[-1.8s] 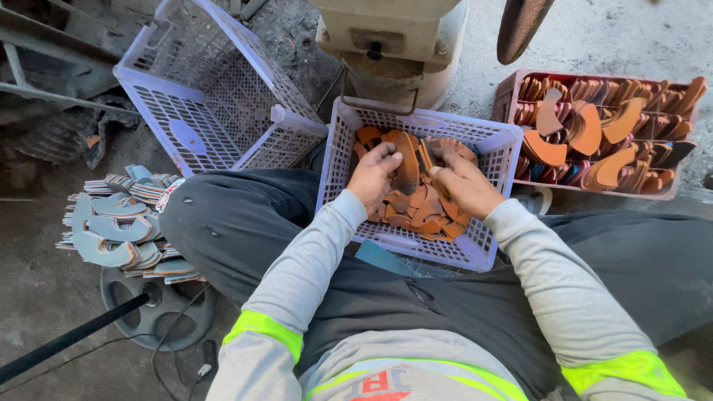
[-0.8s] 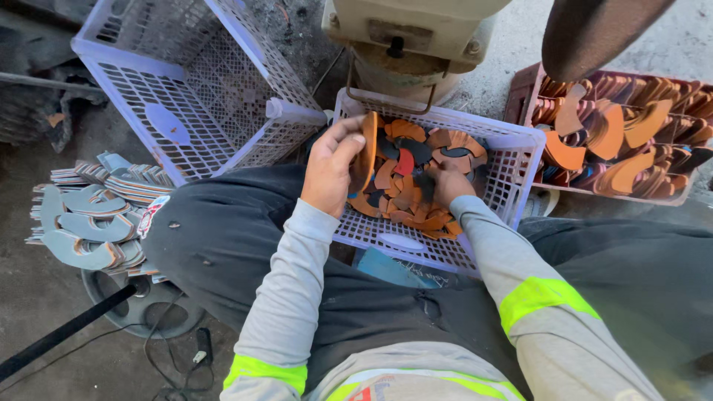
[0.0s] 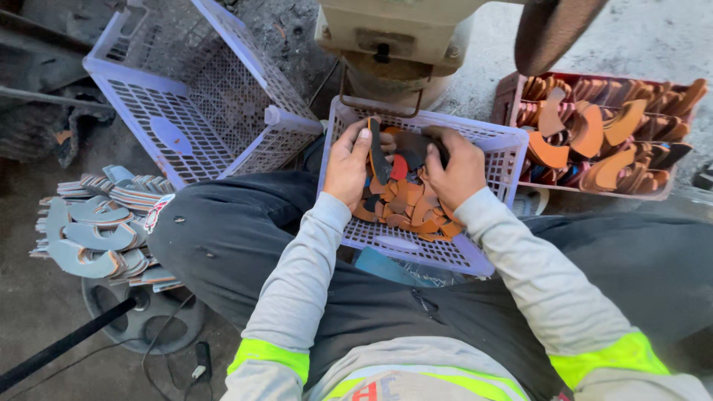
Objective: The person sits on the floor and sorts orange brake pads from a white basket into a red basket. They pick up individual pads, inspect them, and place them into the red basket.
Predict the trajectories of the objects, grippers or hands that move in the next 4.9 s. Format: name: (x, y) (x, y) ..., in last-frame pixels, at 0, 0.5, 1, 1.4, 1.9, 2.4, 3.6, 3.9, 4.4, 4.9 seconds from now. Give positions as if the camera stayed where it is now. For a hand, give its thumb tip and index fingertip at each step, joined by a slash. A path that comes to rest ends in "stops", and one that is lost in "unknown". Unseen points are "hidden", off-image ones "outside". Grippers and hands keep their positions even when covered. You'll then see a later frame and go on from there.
stack of curved orange and grey brake pads: (377, 150) (401, 160) (403, 158) (376, 151) (373, 155) (386, 152) (436, 161) (418, 163) (418, 169) (434, 174)
left hand: (366, 129)/(380, 121) (391, 146)/(388, 134) (397, 145)/(390, 125) (367, 133)/(362, 121) (366, 137)/(365, 127) (376, 140)/(375, 127) (403, 147)/(409, 131) (397, 142)/(404, 128) (395, 139)/(411, 129) (422, 158)/(426, 140)
right hand: (432, 147)/(430, 131) (411, 184)/(406, 158) (415, 180)/(407, 155) (430, 181)/(424, 177) (408, 152)/(411, 135) (392, 167)/(404, 160) (466, 184)/(450, 162) (432, 198)/(426, 165) (443, 205)/(436, 174) (444, 212)/(456, 187)

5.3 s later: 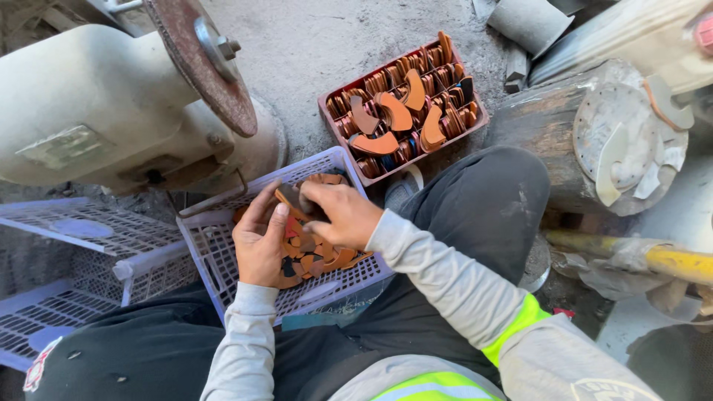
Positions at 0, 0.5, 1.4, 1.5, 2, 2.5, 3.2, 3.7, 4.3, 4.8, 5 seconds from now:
stack of curved orange and grey brake pads: (293, 202) (408, 65) (356, 103) (356, 104) stops
stack of dark-faced curved brake pads: hidden hidden hidden hidden hidden hidden hidden (329, 135) (329, 163) (294, 216) (283, 231)
left hand: (285, 206)/(276, 181) (305, 216)/(302, 201) (252, 220)/(241, 207) (242, 223)/(232, 211) (325, 202)/(324, 188) (276, 239)/(271, 227) (322, 192)/(321, 189) (318, 208)/(317, 194) (312, 193)/(310, 189) (289, 229)/(281, 211) (270, 228)/(263, 212)
right hand: (303, 228)/(310, 205) (402, 89)/(417, 70) (353, 127)/(355, 100) (354, 122)/(357, 99) (336, 177)/(331, 156) (342, 158)/(337, 131) (336, 166)/(339, 149) (335, 150)/(339, 135) (330, 163)/(332, 158) (301, 230)/(299, 211) (290, 253)/(282, 231)

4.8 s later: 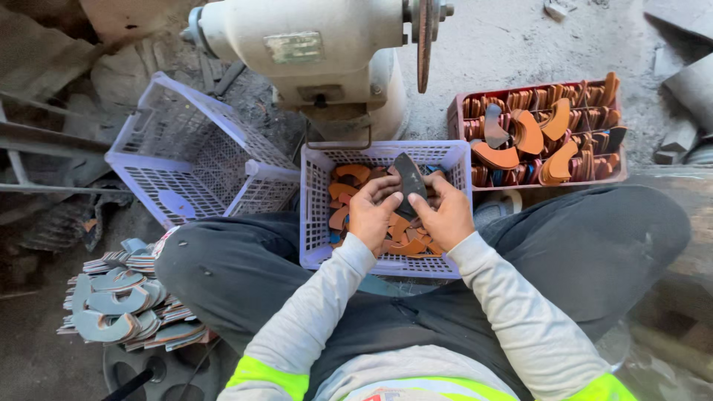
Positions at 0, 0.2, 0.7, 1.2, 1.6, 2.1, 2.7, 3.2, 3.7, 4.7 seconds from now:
stack of dark-faced curved brake pads: (409, 184) (394, 192) (375, 193) (378, 192) (393, 184) (391, 190) (511, 108) (487, 152) (486, 150) (495, 155)
left hand: (399, 193)/(397, 176) (385, 185)/(381, 170) (360, 170)/(372, 155) (362, 169)/(367, 156) (389, 180)/(384, 159) (389, 183)/(390, 161) (390, 180)/(386, 162) (402, 182)/(401, 166) (343, 159)/(343, 155) (400, 222)/(407, 214)
right hand: (412, 197)/(415, 181) (394, 211)/(397, 190) (390, 227)/(381, 199) (398, 216)/(386, 192) (395, 216)/(395, 193) (392, 221)/(405, 197) (495, 120)/(515, 110) (506, 163)/(499, 150) (482, 159)/(485, 131) (432, 197)/(434, 177)

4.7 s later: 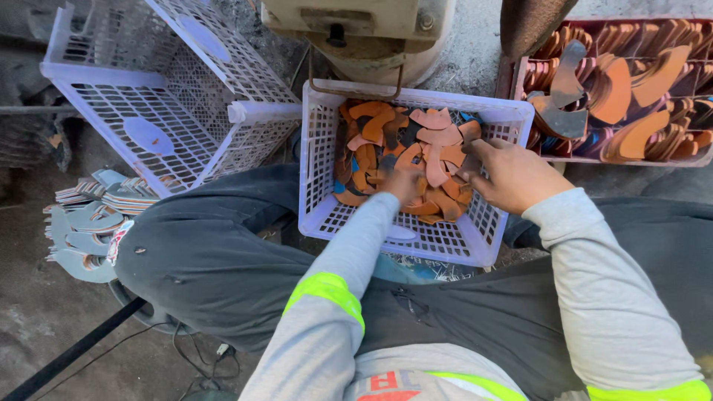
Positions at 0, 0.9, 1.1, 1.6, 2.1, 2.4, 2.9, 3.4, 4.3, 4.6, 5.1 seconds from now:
stack of curved orange brake pads: hidden hidden hidden (414, 152) (454, 143) (428, 138) (413, 144) (421, 152) (442, 148) (446, 151) (454, 141)
curved orange brake pad: hidden hidden hidden (396, 144) (384, 153) (395, 157) hidden hidden hidden hidden hidden
left hand: (417, 183)/(427, 172) (367, 148)/(374, 141) (362, 157)/(375, 134) (403, 161)/(397, 155) (392, 178)/(383, 171) (392, 162)/(388, 142) (398, 154)/(391, 127) (406, 145)/(413, 134) (375, 168)/(372, 152) (399, 150)/(397, 154) (370, 173)/(363, 167)
right hand: (469, 177)/(475, 147) (467, 176)/(474, 161) (466, 172)/(468, 145) (410, 183)/(419, 171) (442, 155)/(455, 143) (433, 162)/(440, 130) (418, 169)/(425, 156) (414, 175)/(423, 142) (452, 164)/(457, 135) (460, 163)/(456, 136) (465, 154)/(468, 138)

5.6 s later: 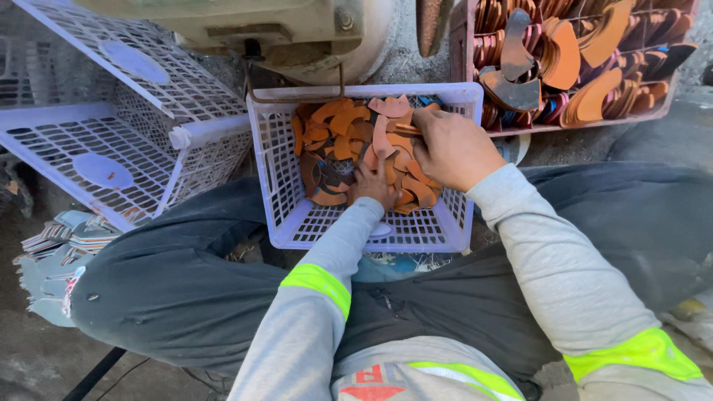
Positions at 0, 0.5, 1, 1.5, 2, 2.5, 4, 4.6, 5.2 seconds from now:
stack of curved orange brake pads: (408, 129) (415, 126) (416, 126) (436, 106) (472, 92) (482, 86) (427, 107) (365, 181) (369, 167)
single curved orange brake pad: hidden hidden hidden hidden hidden hidden hidden (329, 204) (345, 199)
left hand: (404, 191)/(380, 143) (337, 145)/(329, 119) (351, 181)/(379, 158) (389, 194)/(405, 166) (418, 128)/(418, 126) (430, 126)/(410, 121) (402, 178)/(391, 169) (352, 170)/(352, 197) (335, 158)/(345, 152)
right hand: (416, 140)/(422, 128) (423, 138)/(432, 125) (422, 139)/(432, 125) (441, 121)/(453, 108) (475, 103)/(490, 96) (483, 98)/(500, 87) (441, 112)/(446, 106) (390, 173)/(370, 159) (379, 182)/(376, 164)

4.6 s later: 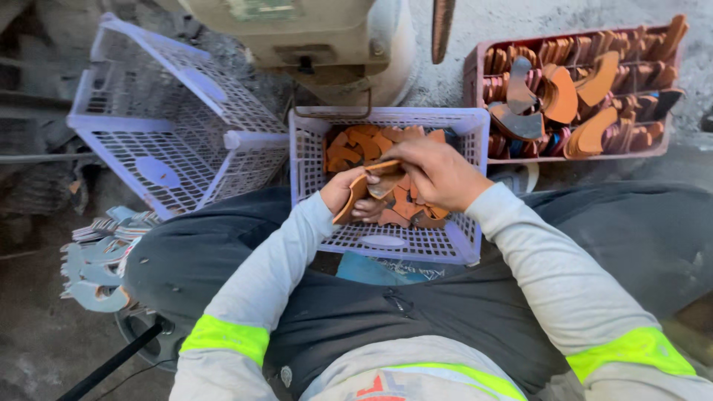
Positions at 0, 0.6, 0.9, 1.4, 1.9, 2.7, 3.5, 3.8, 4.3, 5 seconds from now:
stack of curved orange brake pads: (384, 174) (389, 166) (369, 179) (378, 176) (375, 183) (377, 165) (399, 147) (387, 159) (398, 145) (369, 162)
single curved orange brake pad: (351, 199) (366, 198) (351, 185) (349, 188) (344, 186) (349, 199) (346, 165) (350, 169) (357, 169) (344, 168)
left hand: (373, 171)/(372, 194) (360, 158)/(369, 157) (351, 152)/(358, 135) (353, 151)/(364, 134) (355, 148)/(369, 136) (363, 156)/(374, 130) (330, 130)/(347, 139) (354, 141)/(364, 140) (361, 144)/(369, 144) (341, 142)/(353, 125)
right hand: (407, 168)/(390, 155) (396, 179)/(395, 164) (380, 200)/(370, 166) (385, 200)/(370, 157) (388, 205)/(370, 159) (387, 200)/(392, 170) (425, 164)/(406, 145) (410, 168)/(400, 153) (415, 145)/(417, 137) (378, 194)/(362, 167)

